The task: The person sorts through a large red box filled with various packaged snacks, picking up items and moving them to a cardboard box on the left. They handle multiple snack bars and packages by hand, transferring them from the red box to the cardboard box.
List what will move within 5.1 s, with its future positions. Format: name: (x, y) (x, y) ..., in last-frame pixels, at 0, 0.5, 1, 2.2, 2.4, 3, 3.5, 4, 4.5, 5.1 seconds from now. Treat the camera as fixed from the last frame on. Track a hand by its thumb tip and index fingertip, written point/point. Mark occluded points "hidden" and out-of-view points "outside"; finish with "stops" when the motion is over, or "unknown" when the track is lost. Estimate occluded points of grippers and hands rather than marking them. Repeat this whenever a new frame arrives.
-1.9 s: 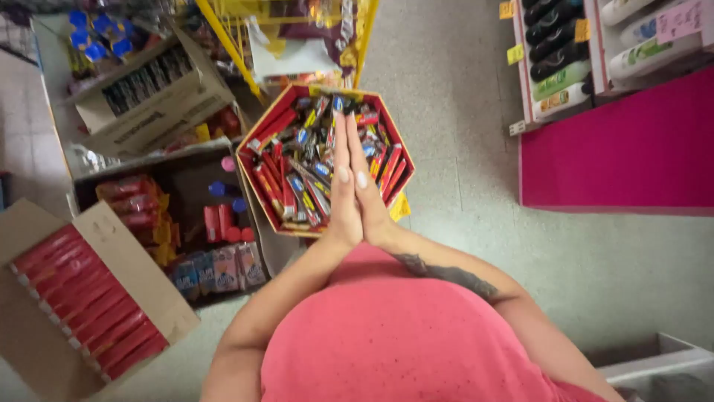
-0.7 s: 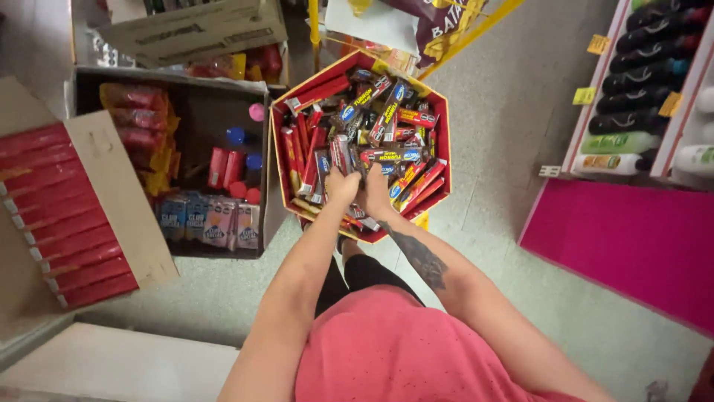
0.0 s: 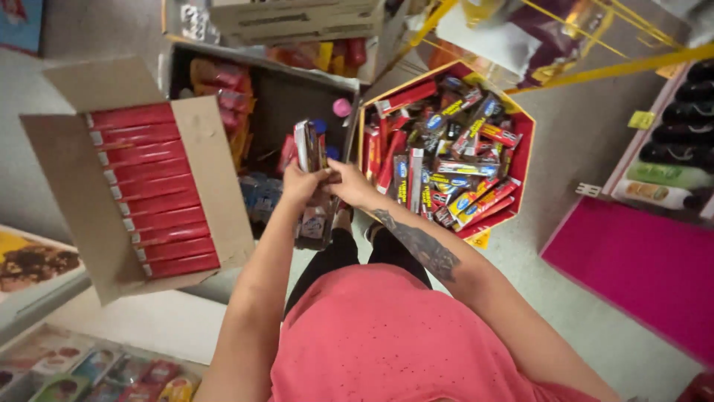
bunch of brown snack bars: (308, 148) (278, 139) (273, 131) (273, 131) (273, 131) hidden hidden hidden hidden hidden
bunch of brown snack bars: hidden hidden (422, 183) (422, 182) (415, 183) (302, 159) (273, 130) stops
bunch of brown snack bars: hidden hidden hidden hidden hidden hidden hidden (457, 106) (439, 112) (445, 116)
left hand: (331, 174)/(316, 162) (295, 159)/(278, 145) (437, 126)/(442, 116) (428, 192)/(406, 183) (426, 189)/(398, 179) (306, 170)/(287, 157) (398, 154)/(398, 146) (451, 141)/(450, 106) (426, 129)/(420, 121) (442, 135)/(426, 121)
right hand: (314, 191)/(318, 156) (340, 178)/(336, 163) (461, 123)/(466, 115) (434, 191)/(442, 184) (434, 190)/(437, 181) (311, 169)/(311, 149) (411, 171)/(408, 157) (476, 131)/(495, 116) (481, 102)/(480, 89) (471, 136)/(476, 119)

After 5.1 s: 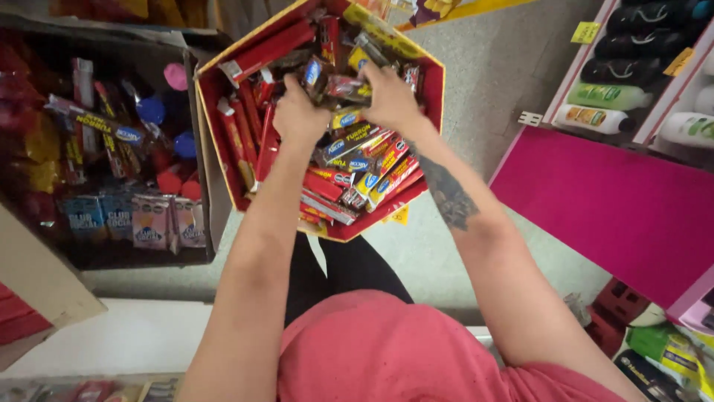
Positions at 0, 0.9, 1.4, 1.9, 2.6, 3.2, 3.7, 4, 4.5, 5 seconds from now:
bunch of brown snack bars: (320, 84) (252, 179) (301, 193) (320, 181) (347, 174) (153, 179) (109, 166) stops
left hand: (321, 111)/(298, 93) (258, 177)/(244, 166) (301, 195)/(288, 180) (312, 183)/(302, 171) (331, 190)/(319, 185) (67, 224)/(52, 217) (211, 178)/(210, 169) (287, 153)/(273, 112) (284, 147)/(297, 133) (320, 153)/(291, 113)
right hand: (360, 108)/(362, 84) (351, 181)/(341, 140) (326, 182)/(343, 149) (343, 175)/(344, 162) (343, 187)/(347, 169) (52, 217)/(90, 161) (244, 173)/(242, 165) (308, 128)/(311, 107) (360, 143)/(363, 117) (372, 134)/(360, 122)

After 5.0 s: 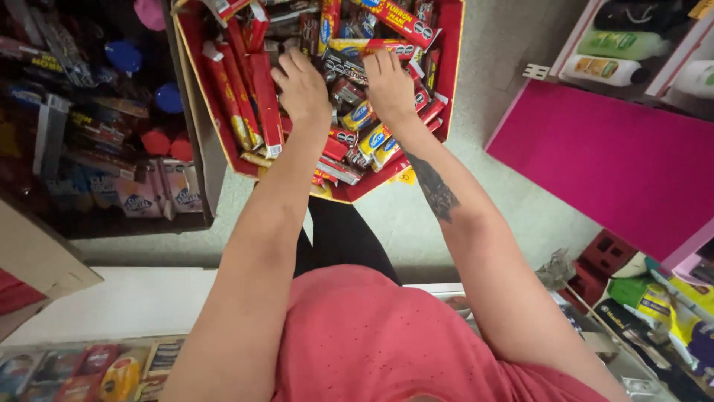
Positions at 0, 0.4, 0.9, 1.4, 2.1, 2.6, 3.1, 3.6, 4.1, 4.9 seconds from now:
bunch of brown snack bars: (329, 69) (320, 62) (291, 48) (278, 16) (289, 31) (157, 96) (58, 76) stops
bunch of brown snack bars: hidden hidden hidden hidden hidden hidden hidden (330, 38) (312, 27) (314, 41)
left hand: (322, 98)/(289, 48) (307, 71)/(298, 67) (302, 86)/(273, 73) (292, 67)/(253, 49) (268, 29)/(253, 14) (61, 129)/(45, 101) (160, 75)/(146, 53) (355, 40)/(315, 18) (341, 59)/(305, 57) (344, 78)/(327, 66)
right hand: (382, 73)/(368, 58) (364, 85)/(373, 53) (320, 45)/(308, 7) (329, 6)/outside (293, 46)/outside (107, 128)/(94, 88) (230, 84)/(218, 65) (342, 52)/(350, 48) (410, 44)/(411, 20) (368, 26)/(381, 8)

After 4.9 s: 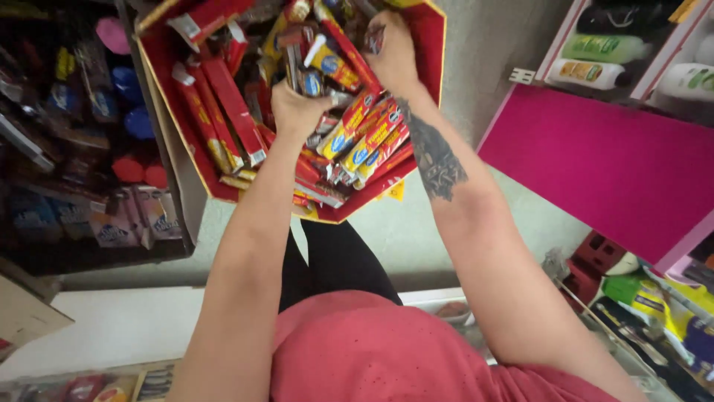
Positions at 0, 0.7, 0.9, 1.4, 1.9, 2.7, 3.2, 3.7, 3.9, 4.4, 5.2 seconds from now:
bunch of brown snack bars: (303, 65) (232, 35) (255, 28) (220, 99) (28, 152) (26, 136) stops
bunch of brown snack bars: hidden hidden hidden hidden hidden hidden (323, 122) (303, 111) (256, 108) (248, 119) (306, 98)
left hand: (336, 101)/(318, 89) (275, 55)/outside (298, 42)/(259, 13) (165, 133)/(200, 141) (19, 198)/outside (285, 179)/(295, 160) (277, 178)/(266, 165) (330, 130)/(288, 80) (270, 104)/(223, 104) (246, 124)/(230, 94) (308, 125)/(268, 63)
right hand: (358, 48)/(371, 30) (353, 95)/(336, 57) (317, 115)/(302, 93) (201, 91)/(272, 14) outside (297, 139)/(310, 107) (312, 120)/(322, 94) (285, 86)/(293, 81) (284, 73)/(274, 64) (330, 166)/(310, 120) (248, 68)/(276, 39)

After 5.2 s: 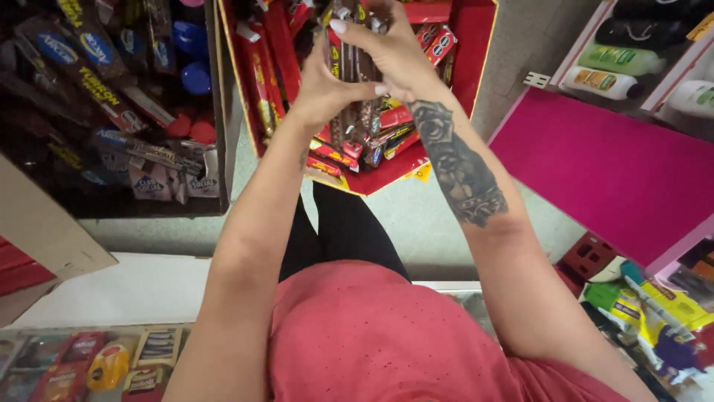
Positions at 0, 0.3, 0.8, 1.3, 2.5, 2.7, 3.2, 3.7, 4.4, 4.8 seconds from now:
bunch of brown snack bars: (351, 73) (245, 86) (116, 91) (116, 91) (116, 91) (116, 91) (116, 91) (116, 91) (116, 91) hidden
bunch of brown snack bars: hidden hidden hidden outside outside outside (406, 5) (417, 17) (403, 34) (245, 101)
left hand: (384, 88)/(349, 27) (237, 113)/(195, 73) (224, 69)/(172, 28) (378, 43)/outside (377, 59)/(389, 34) (412, 49)/(380, 27) (387, 41)/(380, 11) (399, 57)/(384, 1) outside (176, 85)/(160, 65)
right hand: (339, 27)/(360, 5) (165, 63)/(179, 18) (230, 57)/(235, 20) outside (404, 10)/outside (424, 8)/outside (400, 33)/(409, 14) (432, 40)/(440, 20) (402, 40)/(411, 2) (188, 72)/(207, 57)

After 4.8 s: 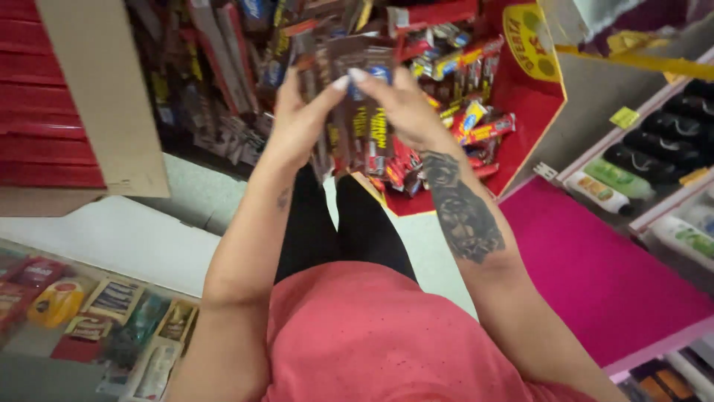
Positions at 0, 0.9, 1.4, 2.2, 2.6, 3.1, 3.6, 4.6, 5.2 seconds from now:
bunch of brown snack bars: (348, 106) (295, 8) (295, 8) hidden hidden hidden hidden hidden hidden
bunch of brown snack bars: hidden (465, 81) (471, 70) (426, 43) (269, 7) stops
dark snack bar with yellow lettering: hidden hidden hidden hidden hidden hidden (469, 107) (463, 145) (482, 125)
dark brown snack bar: hidden hidden hidden hidden hidden (453, 175) (432, 174) (486, 188) (486, 189)
left hand: (344, 80)/(330, 59) (485, 107)/(468, 86) (489, 82)/(471, 78) (458, 88)/(443, 20) (314, 39)/outside (398, 180)/(401, 172) (437, 146)/(440, 106) (436, 136)/(449, 116) (450, 144)/(446, 143)
right hand: (355, 74)/(355, 65) (508, 101)/(512, 92) (487, 82)/(492, 70) (462, 39)/(461, 15) (357, 30)/outside (476, 159)/(480, 145) (419, 199)/(417, 189) (510, 139)/(512, 135) (483, 141)/(501, 136)

